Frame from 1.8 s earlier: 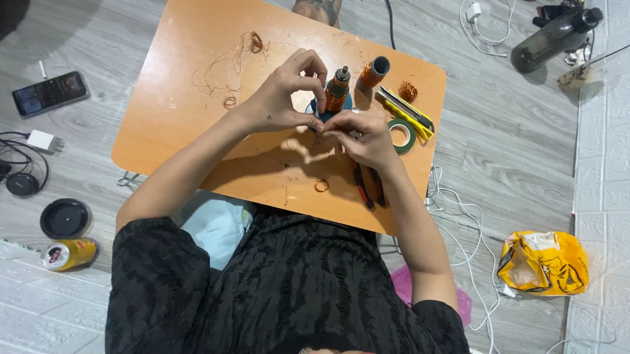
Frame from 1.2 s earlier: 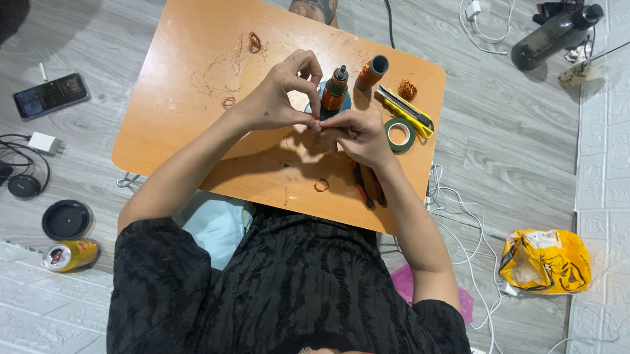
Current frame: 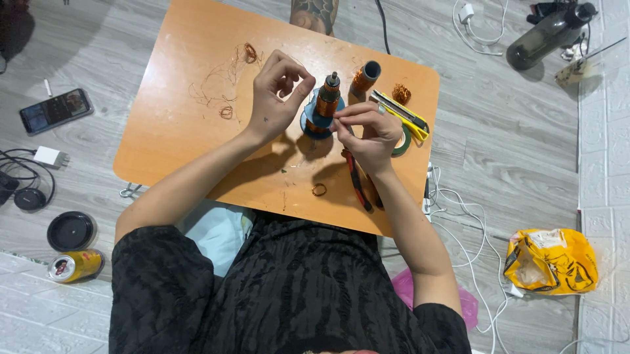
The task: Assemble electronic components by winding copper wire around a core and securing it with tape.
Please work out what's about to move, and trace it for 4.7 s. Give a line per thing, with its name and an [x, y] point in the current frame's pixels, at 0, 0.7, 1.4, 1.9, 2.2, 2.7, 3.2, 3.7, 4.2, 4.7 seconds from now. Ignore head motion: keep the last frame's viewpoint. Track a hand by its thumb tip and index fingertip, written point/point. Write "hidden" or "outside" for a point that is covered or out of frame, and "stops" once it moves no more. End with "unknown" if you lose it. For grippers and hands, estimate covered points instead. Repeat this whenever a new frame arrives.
left hand: [315, 77]/[308, 81] [280, 71]/[293, 70] [279, 74]/[294, 73] [283, 75]/[299, 76] [287, 76]/[301, 76] [323, 107]/[319, 81] [323, 110]/[320, 81] [257, 77]/[259, 51] [302, 89]/[297, 80] [301, 86]/[292, 77]
right hand: [333, 120]/[340, 124] [348, 101]/[360, 95] [374, 83]/[381, 79] [411, 87]/[418, 77] [410, 87]/[406, 82] [370, 93]/[362, 90] [364, 91]/[381, 61] [363, 90]/[378, 61] [363, 91]/[372, 67] [361, 92]/[371, 68]

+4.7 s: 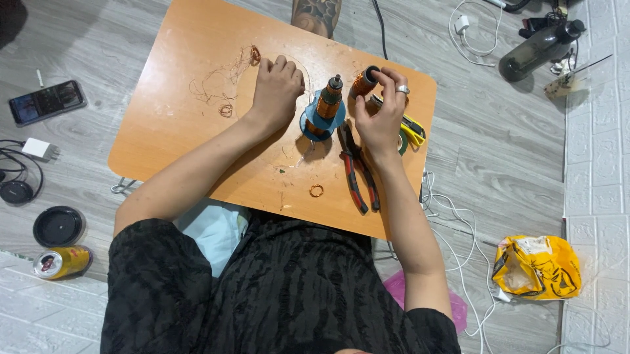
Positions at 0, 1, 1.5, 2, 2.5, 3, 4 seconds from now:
blue-flanged copper wire spool stack: [326, 108] [326, 108] [326, 108] [326, 108] [327, 110] [326, 107] [307, 63]
gray tube wound with copper wire: [365, 82] [355, 97] stops
tangled copper wire bundle: [401, 98] [401, 98] [405, 92] [409, 87] [402, 75] [393, 80] [375, 87]
left hand: [301, 88]/[293, 79] [299, 87]/[294, 82] [299, 87]/[295, 81] [301, 81]/[299, 75] [318, 144]/[322, 81] [325, 132]/[319, 112] [299, 91]/[282, 58]
right hand: [362, 96]/[372, 73] [348, 108]/[356, 70] [387, 101]/[389, 74] [400, 94]/[399, 83] [399, 85]/[423, 66] [394, 90]/[408, 68] [369, 93]/[378, 80]

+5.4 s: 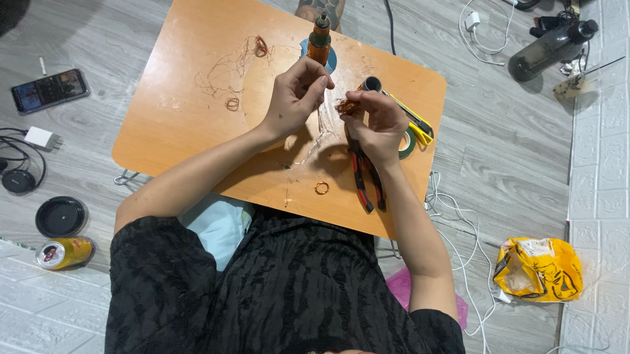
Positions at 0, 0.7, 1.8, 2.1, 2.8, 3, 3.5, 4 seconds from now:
tangled copper wire bundle: [346, 106] [368, 87] [348, 119] [362, 103] [382, 94] [375, 91] [361, 99] [354, 99]
left hand: [327, 78]/[326, 82] [321, 85]/[323, 90] [304, 56]/[308, 60] [292, 58]/[298, 60] [281, 58]/[288, 58] [311, 68]/[304, 51] [329, 94]/[342, 100] [344, 106]/[349, 93]
right hand: [343, 116]/[362, 97] [365, 91]/[375, 83] [346, 119]/[348, 125] [362, 106]/[374, 112] [379, 97]/[387, 87] [373, 98]/[383, 85] [358, 105]/[367, 96] [358, 106]/[360, 104]

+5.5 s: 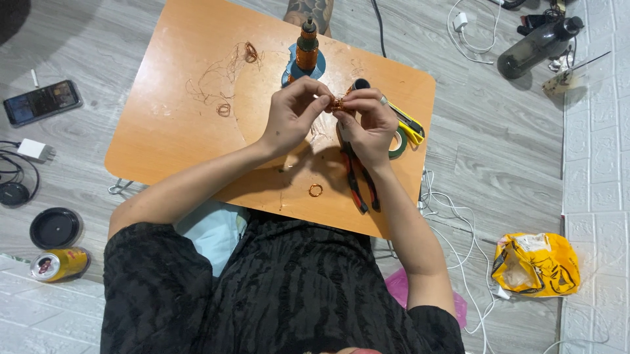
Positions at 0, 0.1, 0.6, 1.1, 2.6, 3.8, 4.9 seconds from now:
tangled copper wire bundle: [338, 104] [335, 105] [352, 96] [336, 107] [342, 102] [347, 100] [363, 107]
left hand: [325, 96]/[330, 97] [325, 94]/[330, 96] [328, 95]/[332, 96] [323, 92]/[321, 96] [325, 96]/[325, 99] [304, 86]/[304, 91] [282, 76]/[283, 75]
right hand: [334, 110]/[344, 102] [332, 111]/[342, 106] [349, 96]/[354, 88] [327, 108]/[333, 103] [332, 105]/[339, 96] [351, 104]/[363, 96] [364, 113]/[363, 103]

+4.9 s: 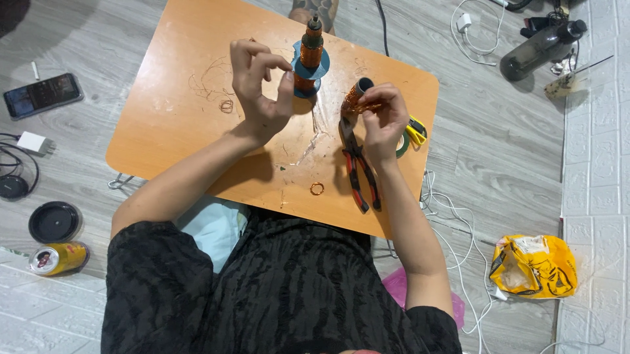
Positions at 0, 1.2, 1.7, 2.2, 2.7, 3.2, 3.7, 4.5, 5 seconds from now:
tangled copper wire bundle: [370, 104] [319, 182] stops
left hand: [286, 72]/[288, 72] [276, 80]/[280, 56] [297, 81]/[342, 20] [261, 69]/[338, 40] [255, 88]/[335, 57] [257, 111]/[341, 72] [256, 128]/[337, 77] [261, 155]/[336, 87] [251, 148]/[311, 82]
right hand: [368, 111]/[367, 102] [424, 112]/[413, 100] [404, 114]/[392, 43] [476, 108]/[436, 54] [387, 117]/[391, 114] [376, 135]/[389, 136] [373, 136]/[382, 138] [377, 136]/[382, 136] [402, 130]/[401, 132]

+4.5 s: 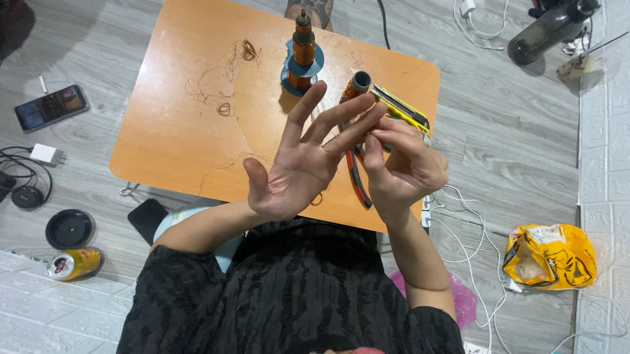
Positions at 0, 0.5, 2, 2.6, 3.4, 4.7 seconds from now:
left hand: [246, 162]/[320, 89] [238, 155]/[296, 85] [300, 153]/[302, 147] [307, 164]/[304, 153] [307, 164]/[305, 153] [318, 190]/[320, 172]
right hand: [370, 135]/[375, 135] [394, 128]/[393, 130] [459, 61]/[449, 64] [544, 8]/[521, 39] [565, 21]/[541, 46] [405, 63]/[404, 75]

